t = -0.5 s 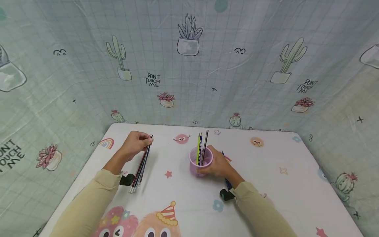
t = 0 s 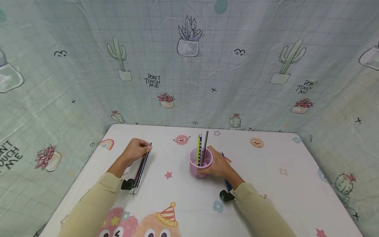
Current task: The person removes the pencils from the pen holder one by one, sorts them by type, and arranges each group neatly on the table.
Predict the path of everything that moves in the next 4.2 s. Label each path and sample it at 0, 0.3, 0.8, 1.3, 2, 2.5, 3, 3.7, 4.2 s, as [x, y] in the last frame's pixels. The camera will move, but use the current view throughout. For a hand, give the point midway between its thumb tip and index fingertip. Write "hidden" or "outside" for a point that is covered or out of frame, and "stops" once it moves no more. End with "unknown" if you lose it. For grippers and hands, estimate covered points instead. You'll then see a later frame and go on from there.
left hand: [150, 148] [149, 150] [150, 152] [149, 154] [146, 155] [151, 150] [173, 151] [193, 153] [197, 157]

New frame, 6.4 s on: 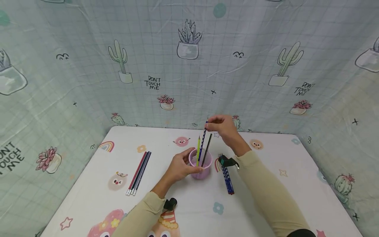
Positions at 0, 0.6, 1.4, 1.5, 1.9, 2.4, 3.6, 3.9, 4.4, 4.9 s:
blue pencil with white pattern: [203, 141] [223, 133] [233, 156] [234, 158] [233, 163] [233, 168] [230, 173] stops
right hand: [205, 124] [222, 115] [228, 136] [228, 139] [227, 145] [226, 150] [225, 157] stops

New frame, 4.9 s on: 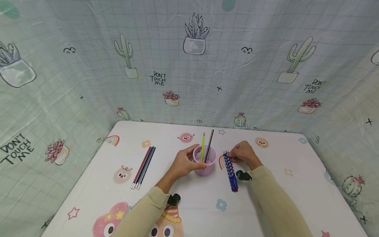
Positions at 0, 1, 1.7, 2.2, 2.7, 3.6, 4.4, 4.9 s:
black striped pencil: [209, 146] [209, 146] [209, 146] [209, 146] [212, 147] [204, 140] [183, 134] [170, 141]
left hand: [202, 155] [202, 155] [202, 156] [202, 143] [213, 145] [205, 132] [184, 125] [171, 133]
right hand: [229, 156] [226, 156] [202, 161] stops

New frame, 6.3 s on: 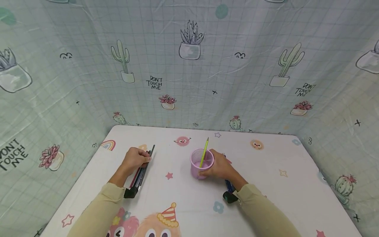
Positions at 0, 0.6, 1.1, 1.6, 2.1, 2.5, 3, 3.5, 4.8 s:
left hand: [148, 159] [146, 163] [144, 164] [149, 161] [171, 159] [189, 159] [199, 159] stops
right hand: [199, 165] [199, 165] [200, 165] [200, 165] [200, 165] [200, 165] [201, 164] [200, 164] [209, 138]

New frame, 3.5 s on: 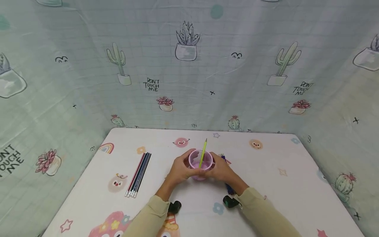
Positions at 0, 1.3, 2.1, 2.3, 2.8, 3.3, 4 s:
neon yellow pencil: [203, 153] [206, 151] [224, 145] [227, 149] [233, 162] [234, 169] [233, 174]
right hand: [199, 165] [207, 139] [225, 128] [227, 132] [228, 145] [228, 154] [227, 159]

